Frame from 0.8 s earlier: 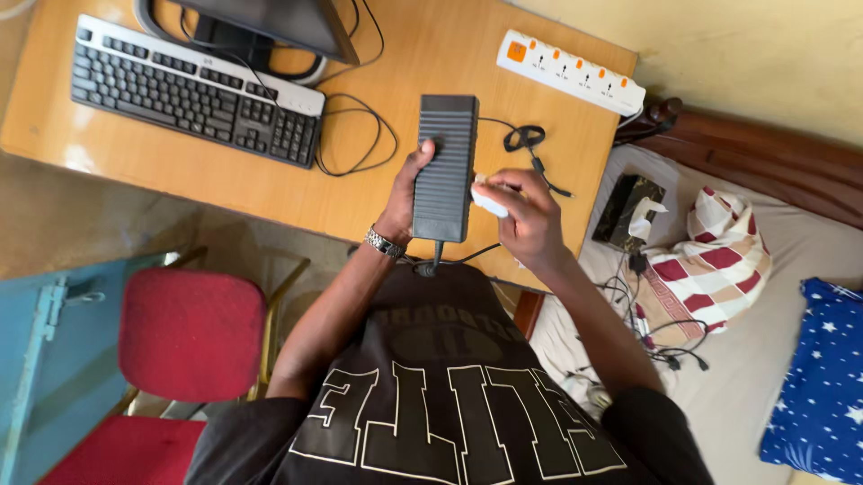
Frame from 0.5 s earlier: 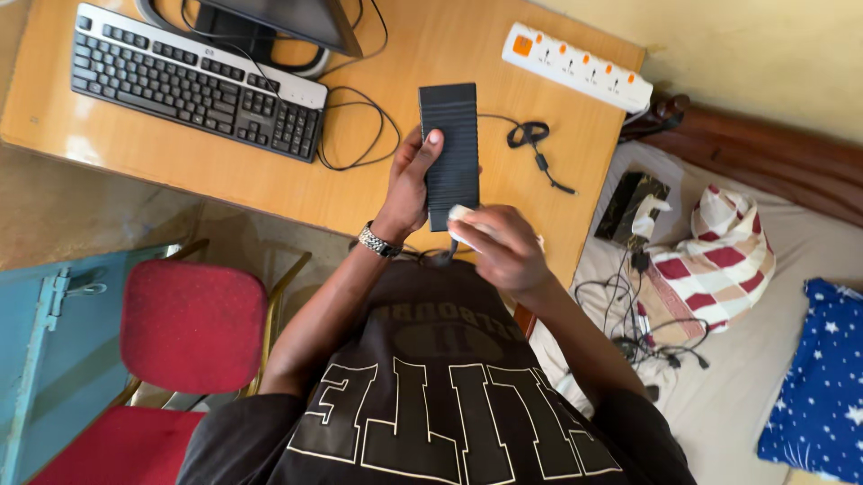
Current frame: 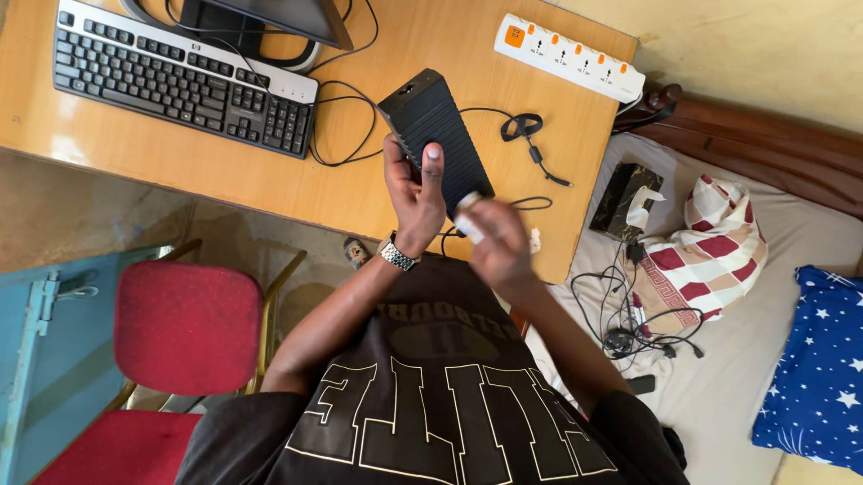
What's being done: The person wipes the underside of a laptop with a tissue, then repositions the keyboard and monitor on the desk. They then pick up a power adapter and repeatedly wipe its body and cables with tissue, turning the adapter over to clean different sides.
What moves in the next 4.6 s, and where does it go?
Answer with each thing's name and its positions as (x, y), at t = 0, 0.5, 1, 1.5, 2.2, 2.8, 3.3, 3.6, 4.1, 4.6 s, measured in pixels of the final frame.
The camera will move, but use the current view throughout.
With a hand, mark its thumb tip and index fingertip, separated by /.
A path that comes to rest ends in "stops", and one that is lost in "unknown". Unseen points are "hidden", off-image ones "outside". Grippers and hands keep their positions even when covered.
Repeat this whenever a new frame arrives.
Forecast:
black power adapter with cable: (438, 139) (480, 167) (470, 163) (458, 165) (436, 184) (424, 174) (440, 182) (482, 183) (495, 182) (462, 186)
white wiping tissue: (468, 220) (490, 234) (510, 234) (482, 249) (487, 212) (451, 189) (476, 204) (502, 194) (499, 198) (496, 201)
left hand: (434, 149)/(426, 140) (494, 196)/(462, 150) (477, 224)/(495, 202) (485, 213)/(489, 195) (414, 196)/(421, 160) (417, 200)/(431, 156) (437, 204)/(443, 165) (478, 210)/(472, 162) (501, 212)/(516, 164) (495, 178)/(485, 141)
right hand: (492, 231)/(476, 204) (498, 211)/(505, 192) (525, 239)/(519, 220) (487, 235)/(486, 222) (479, 211)/(475, 183) (468, 203)/(453, 182) (478, 197)/(474, 184) (488, 190)/(488, 182) (504, 176)/(493, 164) (487, 195)/(494, 180)

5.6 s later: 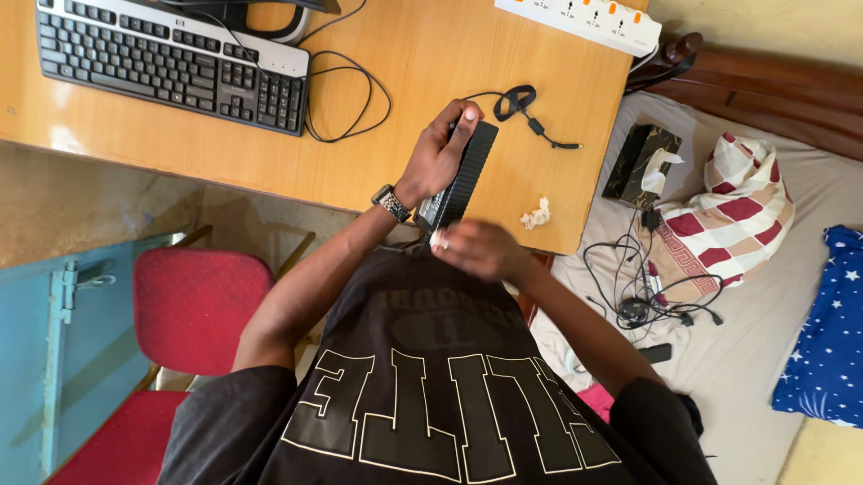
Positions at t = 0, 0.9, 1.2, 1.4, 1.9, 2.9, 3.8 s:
black power adapter with cable: (457, 175) (460, 183) (448, 171) (454, 165) (447, 184) (454, 169) (452, 151)
white wiping tissue: (440, 241) (480, 157) (463, 199) (440, 205) (464, 162) (461, 178) (482, 195)
left hand: (472, 112)/(480, 124) (442, 129)/(469, 120) (428, 108)/(460, 120) (430, 109)/(467, 131) (421, 106)/(466, 127) (474, 222)/(467, 146) (469, 179)/(457, 125)
right hand: (463, 226)/(454, 208) (479, 171)/(467, 151) (478, 207)/(456, 196) (462, 208)/(446, 196) (460, 177)/(449, 167) (479, 185)/(465, 166) (484, 192)/(466, 182)

